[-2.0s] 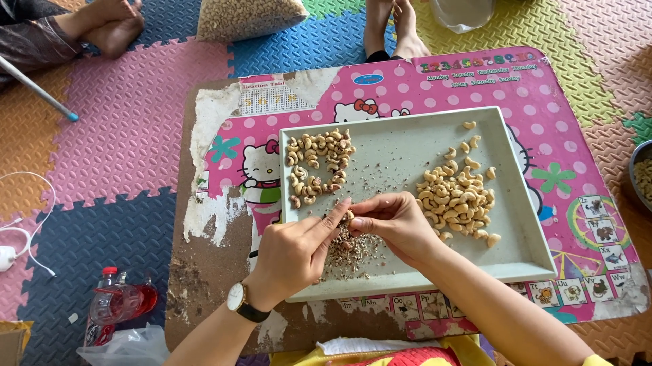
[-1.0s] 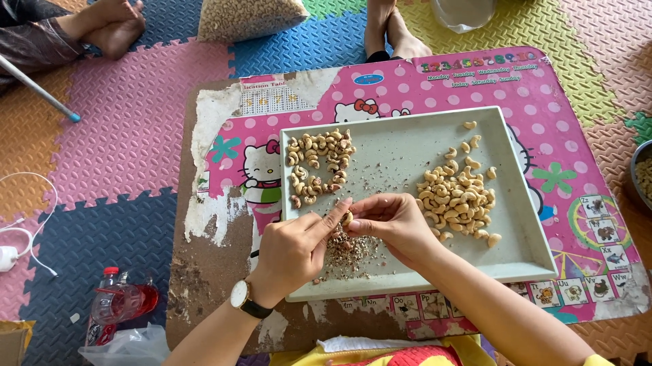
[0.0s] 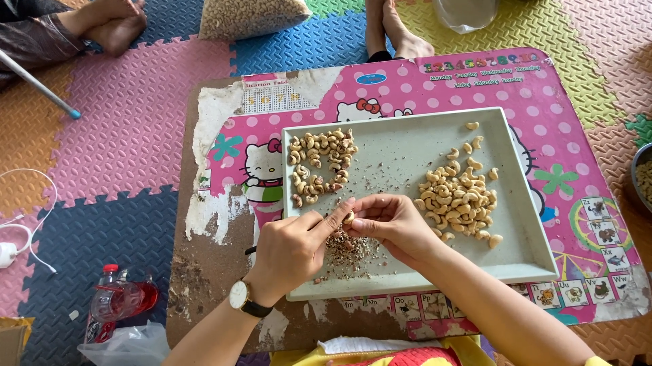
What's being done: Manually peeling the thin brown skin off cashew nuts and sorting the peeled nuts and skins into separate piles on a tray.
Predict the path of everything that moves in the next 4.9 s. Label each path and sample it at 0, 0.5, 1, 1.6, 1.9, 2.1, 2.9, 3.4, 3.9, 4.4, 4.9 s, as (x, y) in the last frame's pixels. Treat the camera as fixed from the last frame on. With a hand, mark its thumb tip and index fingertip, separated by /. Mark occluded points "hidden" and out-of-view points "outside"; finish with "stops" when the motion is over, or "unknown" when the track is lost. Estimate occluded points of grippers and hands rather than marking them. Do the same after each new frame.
small black-handled peeling knife: (306, 232) (306, 231) (306, 230) (333, 221) (315, 229) (307, 233) hidden hidden (308, 229) (277, 248) hidden
cashew nut: (348, 218) (348, 216) (349, 216) (350, 212) (351, 217) (351, 218) (355, 216) (351, 219) (352, 218) (306, 242) (355, 205)
left hand: (328, 224)/(351, 204) (334, 225)/(354, 200) (330, 223)/(343, 211) (336, 223)/(352, 195) (336, 224)/(357, 199) (334, 223)/(350, 210) (341, 229)/(359, 200) (339, 231)/(356, 203) (328, 221)/(350, 194) (285, 248)/(280, 248) (334, 228)/(346, 192)
right hand: (352, 223)/(351, 210) (357, 219)/(350, 207) (360, 219)/(353, 208) (359, 219)/(354, 202) (361, 220)/(355, 205) (361, 220)/(354, 206) (361, 223)/(356, 209) (353, 229)/(354, 213) (351, 232)/(351, 213) (312, 255)/(301, 233) (362, 212)/(351, 193)

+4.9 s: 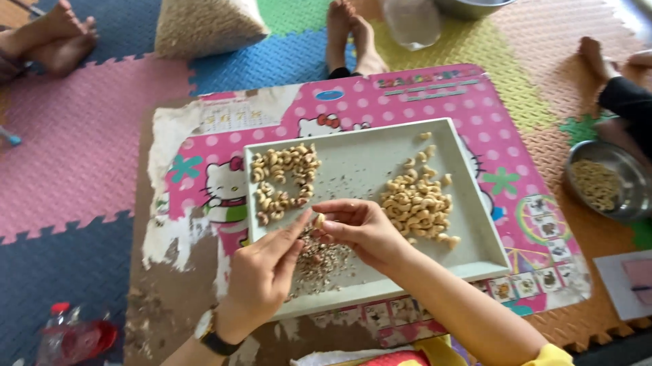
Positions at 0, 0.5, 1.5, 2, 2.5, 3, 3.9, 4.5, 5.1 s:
small black-handled peeling knife: hidden hidden hidden hidden (287, 244) hidden hidden (287, 259) (288, 239)
left hand: (300, 246)/(310, 209) (305, 251)/(316, 216) (294, 244)/(315, 217) (301, 253)/(320, 219) (296, 244)/(316, 212) (303, 252)/(325, 217) (302, 246)/(326, 214) (310, 248)/(327, 215) (294, 241)/(318, 210)
right hand: (328, 228)/(316, 209) (329, 232)/(323, 219) (329, 231)/(325, 222) (328, 233)/(326, 224) (328, 230)/(326, 221) stops

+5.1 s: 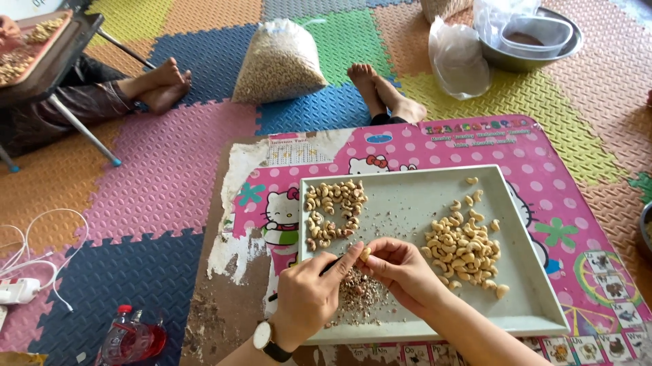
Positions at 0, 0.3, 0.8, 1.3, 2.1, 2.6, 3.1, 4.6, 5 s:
small black-handled peeling knife: (328, 267) (323, 279) (326, 271) (333, 276) (324, 275) (305, 261) (310, 264) (294, 263) (290, 241)
cashew nut: (365, 253) (362, 255) (391, 268) (407, 285) stops
cashew nut: hidden hidden hidden hidden hidden (336, 233) (348, 245) hidden hidden
left hand: (333, 270)/(358, 242) (347, 268)/(351, 238) (338, 265)/(331, 270) (333, 275)/(331, 279) (331, 277)/(331, 276) (323, 256)/(324, 238) (329, 263)/(325, 242) (311, 261)/(312, 244) (291, 245)/(298, 247)
right hand: (372, 261)/(368, 252) (371, 261)/(362, 247) (361, 260)/(351, 255) (431, 237)/(423, 219) (339, 215)/(329, 217) (344, 231)/(336, 228) (356, 246)/(343, 237) (333, 251)/(345, 245) (319, 216)/(316, 209)

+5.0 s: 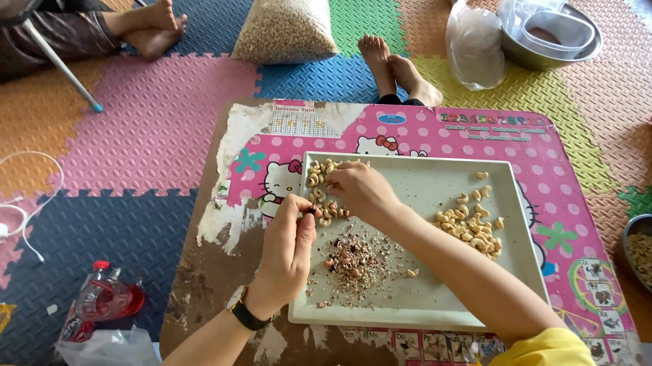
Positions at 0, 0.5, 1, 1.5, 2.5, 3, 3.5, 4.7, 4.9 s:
small black-handled peeling knife: (311, 211) (337, 221) (369, 217) (377, 230) hidden hidden (361, 233) hidden hidden
cashew nut with brown skin: hidden (352, 206) (385, 218) (387, 227) (394, 231) (393, 230) stops
left hand: (312, 216)/(318, 219) (335, 232)/(341, 220) (367, 229)/(376, 217) (374, 241)/(394, 208) (359, 243)/(394, 212) (358, 242)/(396, 211) (362, 230)/(391, 211) (362, 239)/(391, 208) (368, 240)/(397, 208)
right hand: (331, 190)/(328, 183) (354, 213)/(349, 203) (401, 219)/(392, 210) (395, 235)/(395, 219) (398, 243)/(398, 218) (397, 239)/(398, 220) (400, 228)/(391, 220) (398, 235)/(400, 227) (396, 237)/(396, 209)

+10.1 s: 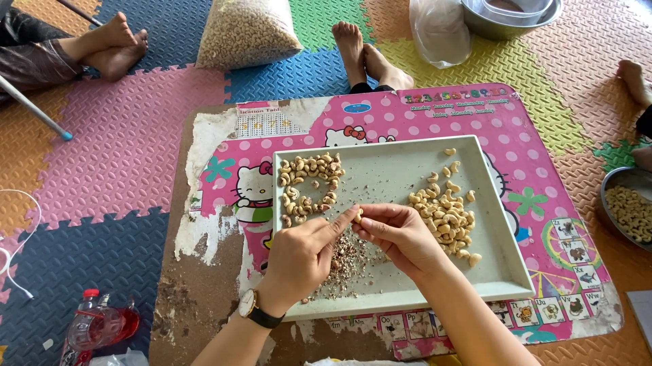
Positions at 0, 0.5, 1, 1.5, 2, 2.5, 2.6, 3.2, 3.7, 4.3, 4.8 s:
small black-handled peeling knife: hidden (335, 225) (348, 227) (352, 227) (348, 227) (345, 226) (346, 226) hidden hidden (348, 225) hidden
left hand: (327, 236)/(355, 204) (337, 232)/(349, 201) (341, 239)/(360, 204) (339, 240)/(361, 205) (331, 234)/(355, 204) (339, 236)/(358, 202) (340, 236)/(356, 202) (340, 235)/(356, 202) (333, 228)/(352, 201) (340, 236)/(358, 201) (335, 226)/(356, 202)

